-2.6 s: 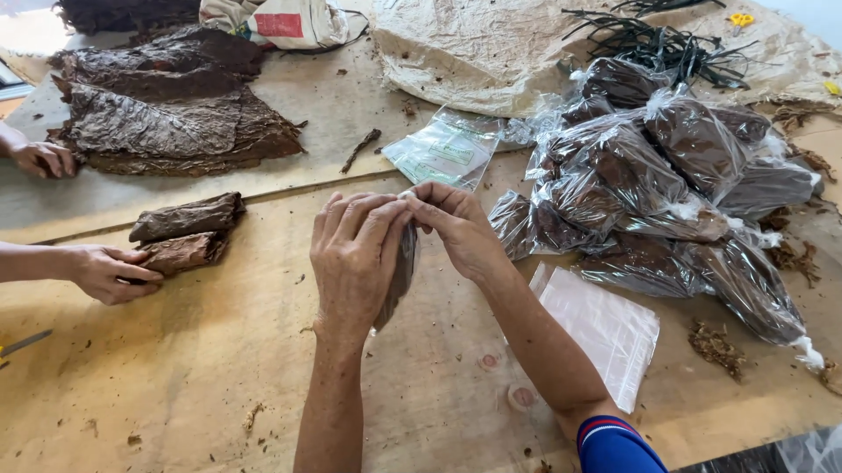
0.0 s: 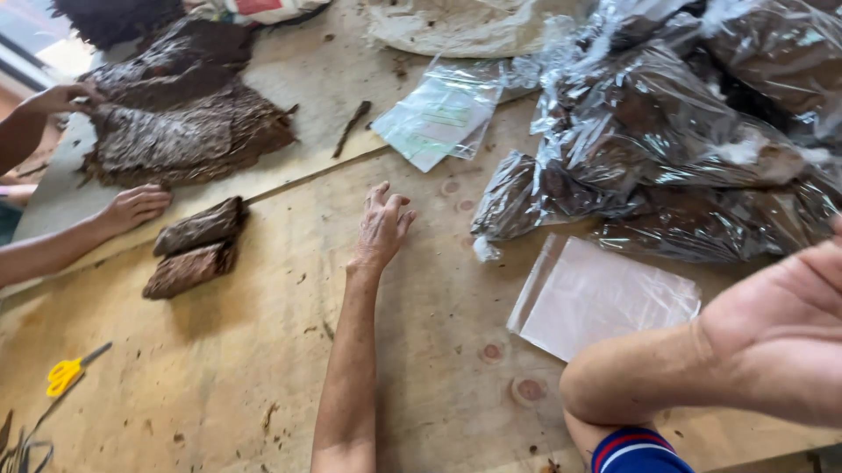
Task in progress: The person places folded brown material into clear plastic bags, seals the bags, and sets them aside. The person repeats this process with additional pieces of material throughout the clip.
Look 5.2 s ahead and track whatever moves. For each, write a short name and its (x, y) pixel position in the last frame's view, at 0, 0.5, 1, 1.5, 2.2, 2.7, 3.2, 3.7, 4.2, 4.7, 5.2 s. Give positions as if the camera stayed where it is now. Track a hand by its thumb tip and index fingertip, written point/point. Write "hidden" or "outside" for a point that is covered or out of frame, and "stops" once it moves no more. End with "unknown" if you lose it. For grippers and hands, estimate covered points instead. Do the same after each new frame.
clear plastic bag: hidden (627, 310) (600, 275) (396, 176) (326, 190) (158, 238) (140, 224) (132, 232) (239, 229) (369, 237) (366, 252)
clear plastic bag: hidden hidden hidden hidden (309, 266) (419, 206) (464, 212) (326, 301) stops
left hand: (414, 214)/(406, 202) (580, 333)/(585, 299) (545, 249)/(549, 241) (362, 204)/(368, 196) (300, 189)/(311, 183) (126, 264)/(130, 254) (152, 252)/(151, 232) (136, 258)/(150, 238) (128, 255)/(133, 248) (356, 237)/(349, 228) (351, 214)/(355, 230)

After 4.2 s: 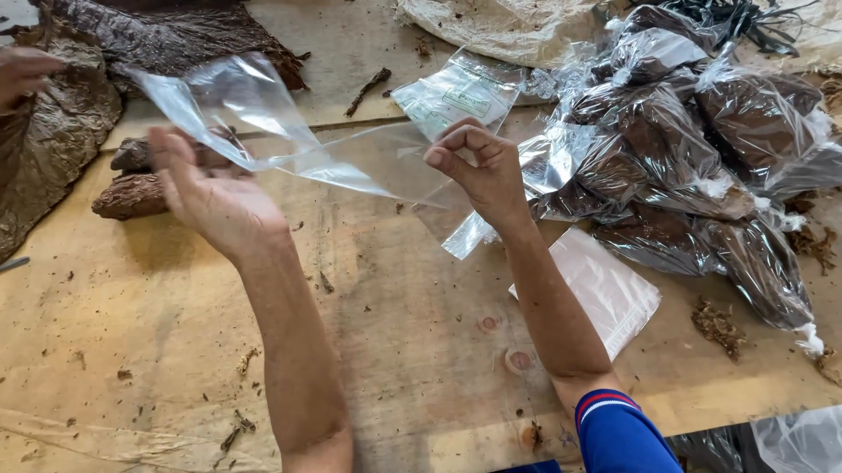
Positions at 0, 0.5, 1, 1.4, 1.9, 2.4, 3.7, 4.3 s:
clear plastic bag: (296, 145) (441, 180) (436, 194) (432, 204) (429, 219) (415, 249) stops
left hand: (158, 143)/(156, 139) (426, 178)/(418, 168) (430, 153)/(420, 173) (425, 152)/(423, 151) (379, 133)/(384, 171) (398, 149)/(404, 170) (411, 148)/(405, 179) (422, 157)/(408, 184)
right hand: (427, 156)/(434, 155) (422, 177)/(430, 179) (436, 181)/(441, 180) (443, 155)/(461, 184) (716, 426)/(529, 429) (484, 267)/(509, 204) (422, 191)/(421, 184) (429, 191)/(444, 195)

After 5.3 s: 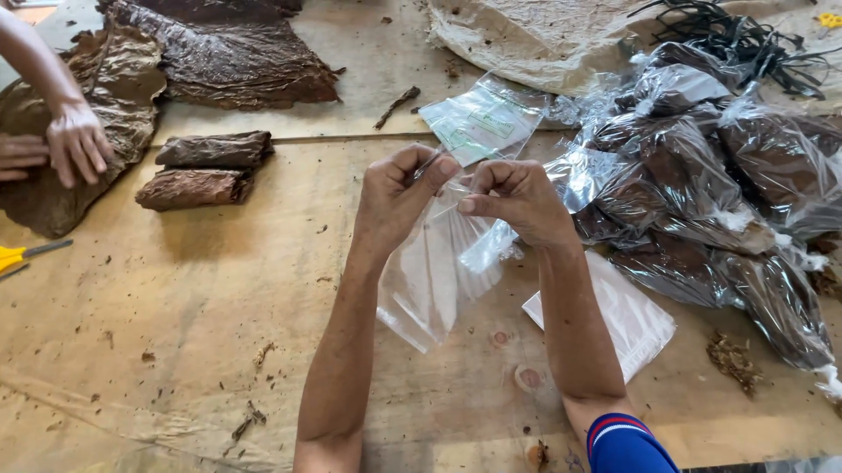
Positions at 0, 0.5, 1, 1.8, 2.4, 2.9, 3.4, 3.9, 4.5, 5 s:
clear plastic bag: (432, 263) (435, 262) (441, 260) (436, 243) (434, 238) (444, 236) (458, 214) (443, 188) (462, 180) (470, 167)
left hand: (457, 163)/(452, 173) (454, 155)/(450, 175) (470, 166)/(458, 176) (456, 173)/(449, 176) (459, 176)/(469, 154) (474, 184)/(463, 173) (444, 178)/(435, 186) (408, 160)/(404, 162) (460, 173)/(448, 163) (445, 176)/(440, 167)
right hand: (459, 209)/(476, 205) (460, 204)/(472, 201) (468, 196)/(470, 183) (465, 172)/(478, 165) (463, 203)/(468, 192) (466, 189)/(477, 182) (484, 146)/(486, 153) (458, 162)/(472, 162) (467, 159)/(474, 165) (497, 130)/(506, 156)

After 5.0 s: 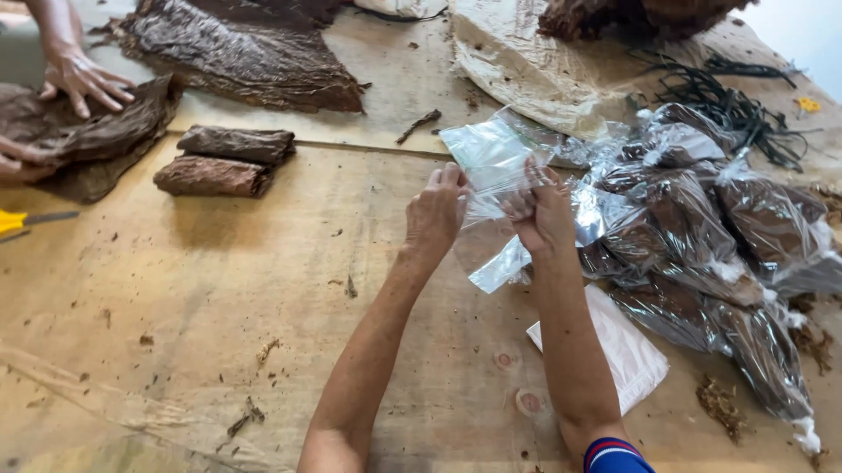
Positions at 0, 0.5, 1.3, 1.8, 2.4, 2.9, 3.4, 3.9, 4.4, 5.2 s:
clear plastic bag: (493, 191) (481, 197) (481, 204) (465, 214) (477, 246) (518, 250) (528, 272) (521, 234) (449, 221) (417, 225)
folded reddish-brown leaf bundle: (213, 177) (213, 177) (215, 186) (267, 159) (427, 182) (498, 169) (464, 223) (383, 263) (438, 291) (408, 292)
left hand: (466, 196)/(462, 187) (444, 182)/(449, 171) (205, 203)/(214, 167) (238, 176)/(224, 157) (390, 194)/(375, 169) (493, 221)/(490, 174) (437, 224)/(429, 207) (384, 267)/(375, 240) (432, 299)/(440, 253) (418, 285)/(397, 244)
right hand: (526, 160)/(532, 184) (508, 180)/(521, 189) (517, 180)/(522, 189) (476, 185)/(479, 191) (459, 191)/(462, 192) (517, 173)/(495, 203) (481, 222)/(480, 207) (512, 209)/(516, 193) (440, 221)/(433, 207) (454, 250)/(452, 225)

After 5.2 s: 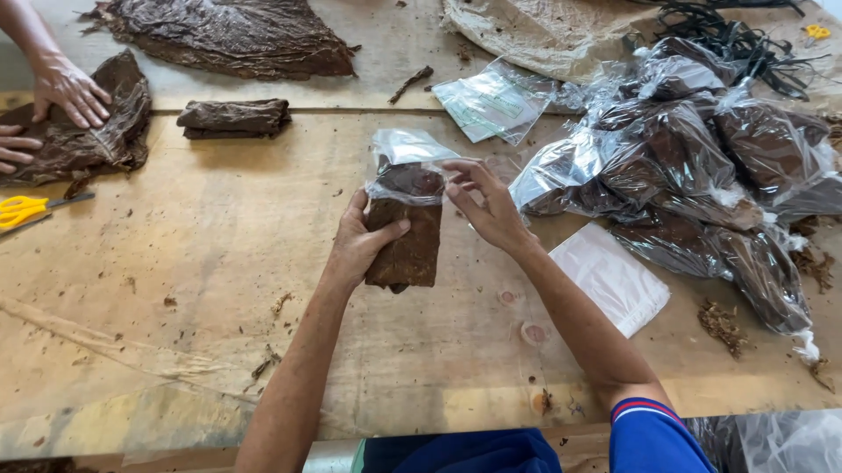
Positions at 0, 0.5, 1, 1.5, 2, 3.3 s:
clear plastic bag: (408, 167) (405, 174) (418, 179) (417, 181) (414, 190) (432, 166)
folded reddish-brown leaf bundle: (404, 230) (403, 227) (405, 225) (403, 223) (407, 229) (425, 187)
left hand: (413, 223)/(391, 187) (407, 216)/(397, 197) (408, 213)/(397, 198) (386, 204)/(368, 197) (386, 204)/(376, 204) (418, 224)/(418, 226)
right hand: (446, 188)/(442, 164) (446, 209)/(454, 169) (435, 230)/(436, 227) (435, 227)/(432, 236) (415, 246)/(420, 240) (462, 206)/(458, 223)

